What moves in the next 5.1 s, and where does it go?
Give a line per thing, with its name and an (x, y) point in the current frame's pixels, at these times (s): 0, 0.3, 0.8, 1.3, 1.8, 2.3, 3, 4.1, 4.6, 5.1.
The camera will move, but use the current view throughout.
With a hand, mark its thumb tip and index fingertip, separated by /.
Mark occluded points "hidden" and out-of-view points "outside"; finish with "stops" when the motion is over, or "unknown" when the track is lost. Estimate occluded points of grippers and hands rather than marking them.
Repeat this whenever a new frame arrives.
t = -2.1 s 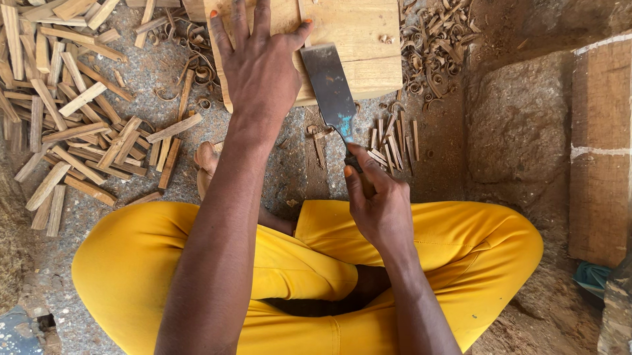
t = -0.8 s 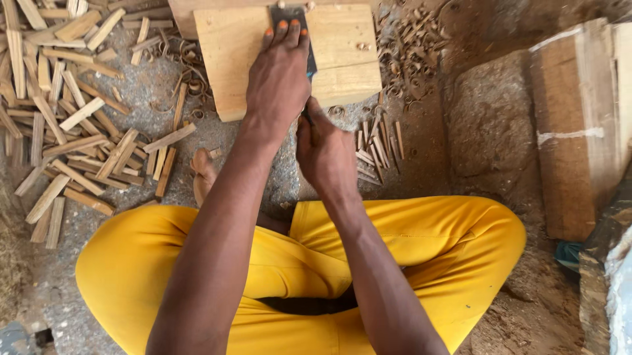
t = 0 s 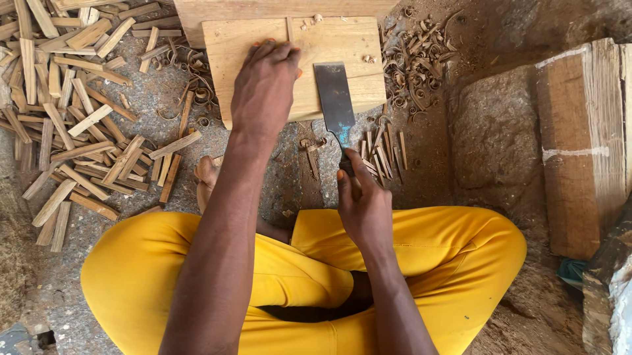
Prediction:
wide-bladed chisel: (340, 120) (343, 118) (333, 123) (323, 122) (322, 122) (319, 120) (301, 74) (343, 127) (339, 101) (351, 128)
thin wooden stick: (289, 35) (289, 35) (292, 38) (290, 40) (290, 40) (289, 37) hidden (308, 63) (374, 124) hidden
left hand: (295, 75)/(295, 53) (289, 73)/(291, 55) (279, 71)/(296, 54) (279, 69)/(294, 53) (281, 70)/(292, 51) (279, 70)/(292, 49) (301, 75)/(308, 53) (319, 59)/(305, 28) (399, 113)/(389, 96) (332, 67)/(331, 43)
right hand: (344, 176)/(351, 153) (341, 176)/(351, 149) (340, 181)/(345, 159) (329, 180)/(335, 155) (327, 181)/(333, 154) (326, 177)/(328, 150) (308, 130)/(312, 99) (342, 183)/(350, 152) (336, 191)/(349, 162) (343, 193)/(358, 149)

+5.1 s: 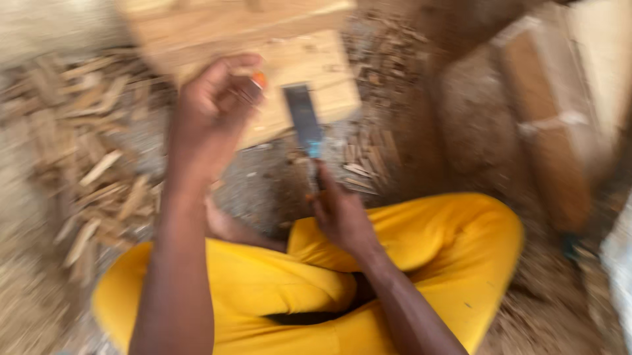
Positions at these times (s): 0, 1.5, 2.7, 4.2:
wide-bladed chisel: (310, 138) (309, 144) (305, 132) (277, 136)
pale wooden stick: hidden (185, 99) (229, 63) (243, 63)
left hand: (259, 88)/(256, 66) (193, 112)/(188, 82) (209, 58)/(213, 56) (245, 98)/(246, 77)
right hand: (314, 202)/(320, 156) (314, 205)/(323, 161) (306, 189)/(314, 146) (290, 190)/(291, 162)

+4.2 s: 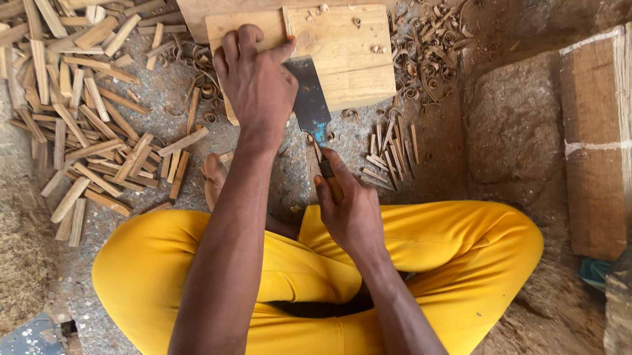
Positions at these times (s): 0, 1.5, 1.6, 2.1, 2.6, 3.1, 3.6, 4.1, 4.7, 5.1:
wide-bladed chisel: (316, 118) (313, 112) (312, 110) (292, 64) (345, 116) (335, 116) (332, 114) (329, 115) (324, 112) (323, 112)
left hand: (280, 68)/(286, 44) (366, 119)/(388, 126) (366, 121)/(384, 124) (342, 72)/(362, 82) (278, 45)/(284, 31) (254, 52)/(253, 22) (245, 52)/(244, 29) (268, 57)/(281, 28) (279, 62)/(288, 39) (280, 61)/(288, 37)
right hand: (320, 180)/(326, 149) (329, 176)/(331, 171) (326, 177)/(332, 158) (300, 131)/(300, 114) (345, 173)/(354, 148) (336, 178)/(342, 148) (337, 174)/(343, 149) (335, 176)/(341, 151) (331, 173)/(336, 146) (329, 174)/(335, 145)

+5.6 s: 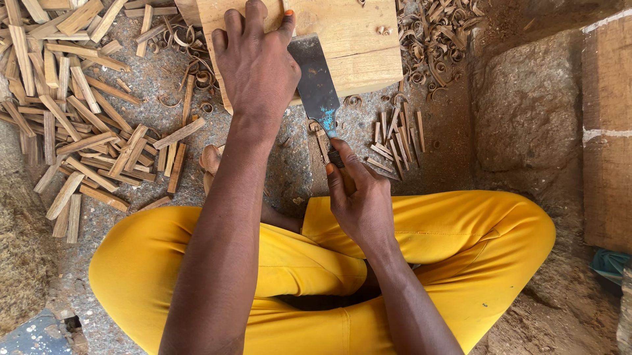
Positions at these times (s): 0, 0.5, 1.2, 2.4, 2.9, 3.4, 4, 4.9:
wide-bladed chisel: (324, 104) (324, 103) (315, 96) (361, 102) (348, 102) (340, 101) (324, 100) (303, 48)
left hand: (276, 49)/(285, 15) (274, 45)/(284, 15) (327, 102)/(322, 100) (289, 42)/(292, 30) (292, 52)/(298, 32) (280, 41)/(282, 30) (273, 60)/(283, 31) (279, 40)/(293, 11)
right hand: (331, 169)/(337, 139) (331, 167)/(338, 139) (334, 164)/(334, 169) (363, 158)/(373, 130) (349, 170)/(359, 137) (345, 164)/(351, 136) (334, 166)/(338, 135) (306, 113)/(311, 80)

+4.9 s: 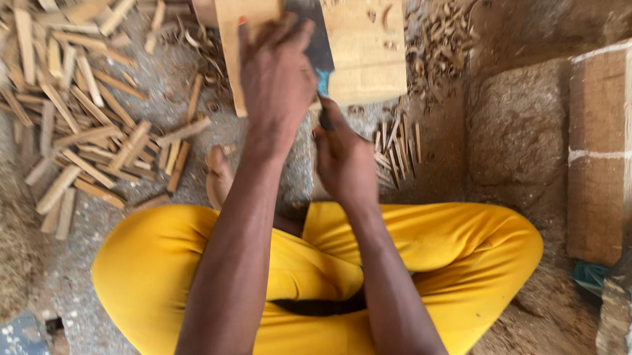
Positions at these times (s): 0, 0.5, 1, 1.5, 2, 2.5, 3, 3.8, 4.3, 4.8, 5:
wide-bladed chisel: (320, 67) (354, 110) (351, 107) (346, 121) (329, 119) (329, 115) (326, 117) (327, 116) (327, 117) (331, 117) (333, 113)
left hand: (293, 57)/(308, 31) (303, 60)/(311, 41) (302, 67)/(307, 50) (289, 56)/(299, 37) (286, 70)/(301, 39) (286, 66)/(301, 38) (285, 68)/(298, 38) (285, 65)/(298, 38) (285, 64)/(298, 38) (286, 66)/(299, 39) (287, 69)/(298, 39)
right hand: (320, 129)/(325, 97) (354, 172)/(360, 141) (345, 175)/(358, 139) (346, 184)/(353, 155) (338, 182)/(342, 150) (337, 179)/(342, 148) (333, 181)/(337, 149) (335, 182)/(340, 151) (335, 181)/(339, 150) (340, 175)/(341, 149) (347, 172)/(349, 149)

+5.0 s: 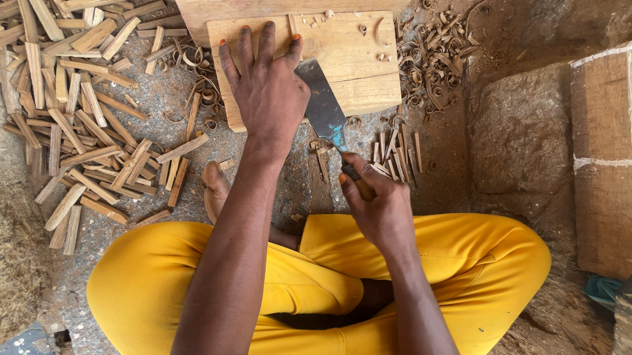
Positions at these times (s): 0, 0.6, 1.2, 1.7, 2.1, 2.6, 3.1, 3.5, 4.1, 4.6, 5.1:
wide-bladed chisel: (330, 122) (321, 113) (324, 76) (352, 130) (348, 127) (346, 126) (334, 125) (329, 120) (325, 124) (325, 120) (330, 116)
left hand: (286, 79)/(296, 49) (368, 109)/(406, 93) (349, 75)/(367, 74) (301, 70)/(296, 42) (296, 66)/(300, 45) (300, 61)/(302, 42) (274, 59)/(295, 44) (279, 67)/(294, 43) (282, 65)/(293, 41) (282, 63)/(293, 40) (282, 62)/(289, 37)
right hand: (345, 180)/(347, 158) (333, 179)/(341, 154) (329, 143)/(339, 121) (357, 195)/(366, 168) (351, 195)/(358, 159) (346, 191)/(355, 155) (340, 189)/(347, 159) (337, 186)/(342, 151) (335, 187)/(337, 155) (337, 186)/(340, 154) (346, 176)/(351, 150)

